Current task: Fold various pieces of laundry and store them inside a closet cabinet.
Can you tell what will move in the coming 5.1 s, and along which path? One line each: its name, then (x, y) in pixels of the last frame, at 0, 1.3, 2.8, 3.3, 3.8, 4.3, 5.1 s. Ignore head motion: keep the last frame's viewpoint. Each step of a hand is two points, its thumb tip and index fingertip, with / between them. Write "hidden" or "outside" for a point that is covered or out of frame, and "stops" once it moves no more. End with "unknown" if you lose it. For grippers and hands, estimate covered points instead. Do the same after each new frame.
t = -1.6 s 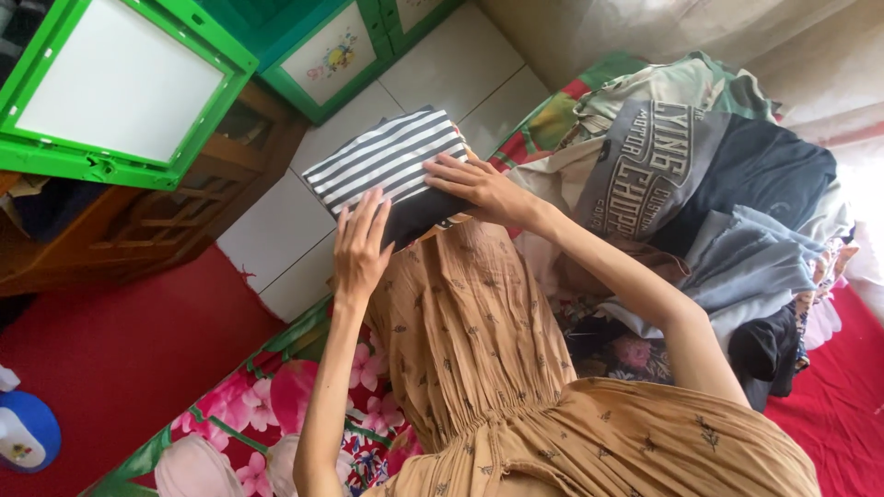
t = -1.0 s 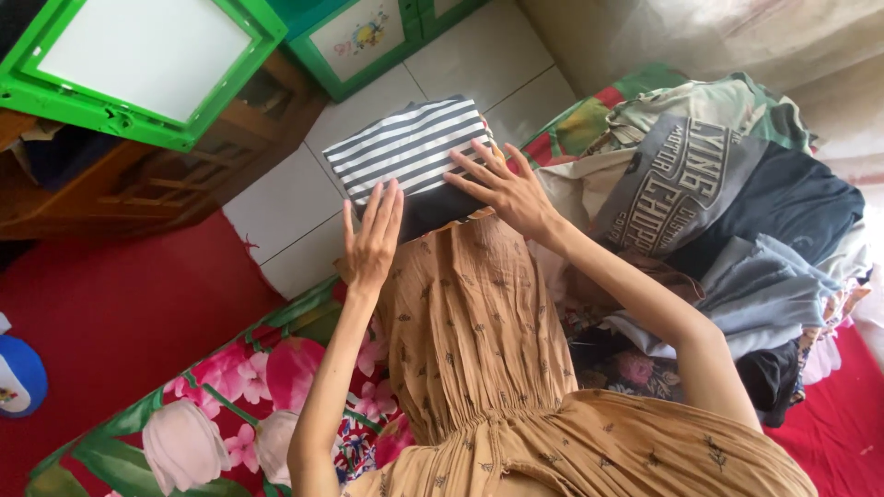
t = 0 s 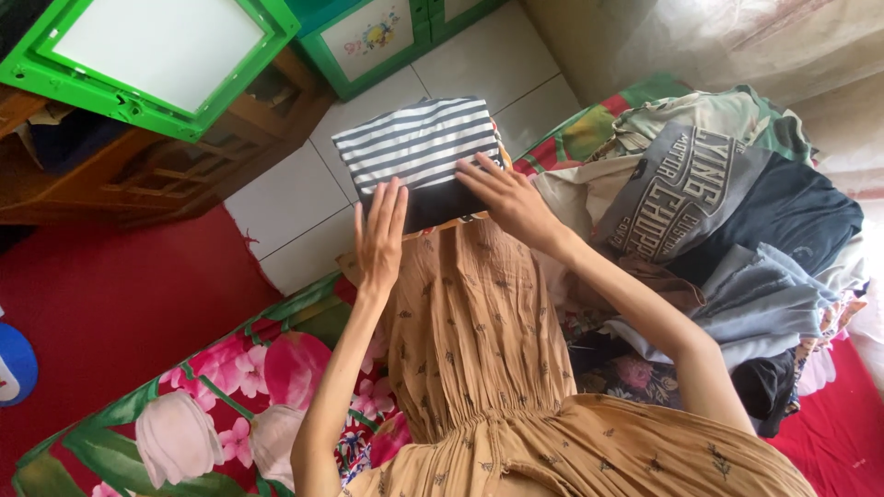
stack of folded clothes with black-and-white striped top: (420, 163) (425, 167) (445, 160) (448, 163) (444, 167) (434, 161) (434, 161)
gray printed T-shirt: (680, 193) (680, 193) (680, 193) (671, 198) (683, 189) (644, 195) (779, 211)
left hand: (394, 222)/(404, 190) (377, 242)/(365, 231) (425, 182)/(420, 161) (415, 198)/(420, 187) (440, 204)/(447, 197) (514, 234)/(475, 167) (427, 189)/(419, 169)
right hand: (494, 204)/(464, 168) (520, 188)/(522, 187) (632, 158)/(673, 122) (684, 175)/(714, 141) (745, 162)/(745, 143) (798, 184)/(787, 182) outside

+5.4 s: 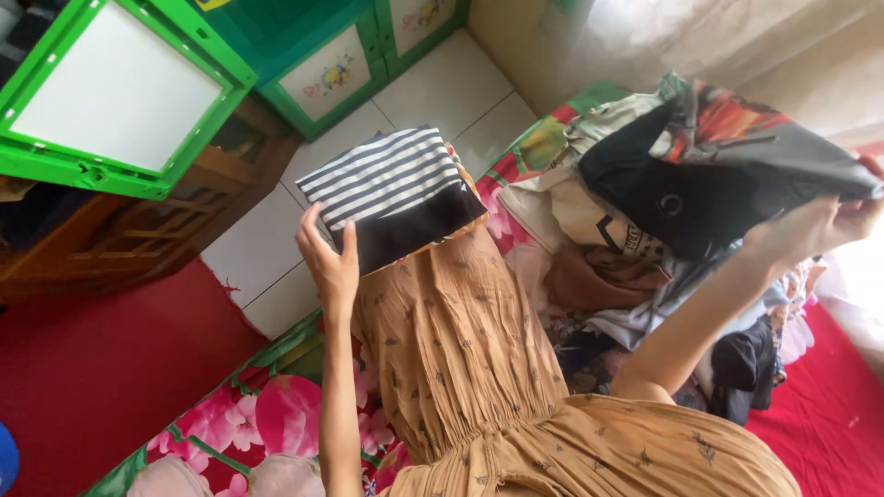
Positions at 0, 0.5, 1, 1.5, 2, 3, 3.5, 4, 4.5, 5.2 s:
stack of folded clothes with black-and-white striped top: (392, 197) (392, 199) (375, 188) (375, 188) (394, 192) (393, 196) (399, 199) (392, 182) (376, 80) outside
gray printed T-shirt: (760, 142) (704, 122) (605, 190) (577, 203) (719, 158) (680, 162) stops
left hand: (350, 221)/(319, 204) (349, 227)/(314, 220) (449, 241)/(377, 184) (377, 216)/(397, 206) (336, 205)/(342, 203) (338, 212)/(336, 209) (340, 212)/(339, 219) (332, 176)/(348, 173) (331, 76)/(349, 92) outside
right hand: (838, 166)/(862, 161) (763, 119)/(781, 107) (696, 146)/(720, 133) (702, 126)/(721, 106) (817, 160)/(848, 147) (766, 145)/(763, 128) (458, 150)/(440, 160) (434, 172)/(430, 149) (417, 68)/(420, 52) outside

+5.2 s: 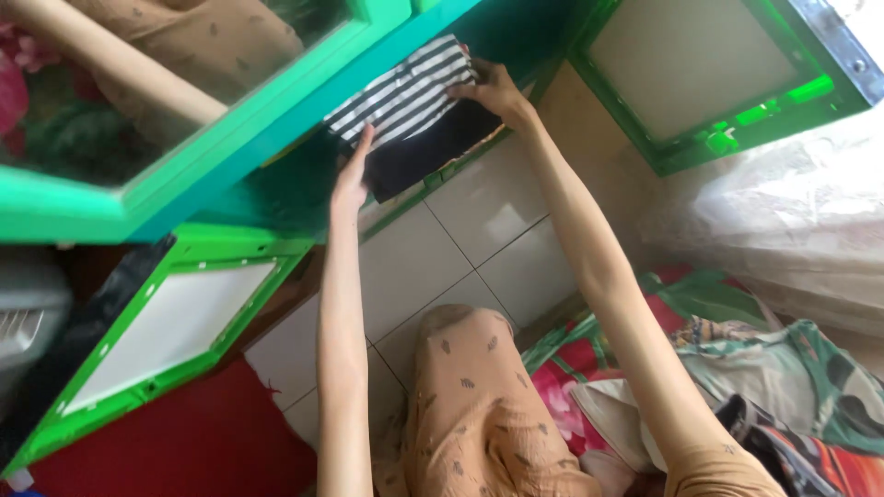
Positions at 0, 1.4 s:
stack of folded clothes with black-and-white striped top: (412, 113) (470, 72)
left hand: (368, 130)/(367, 131) (430, 105)/(399, 93)
right hand: (450, 94)/(459, 63) (479, 69)/(505, 78)

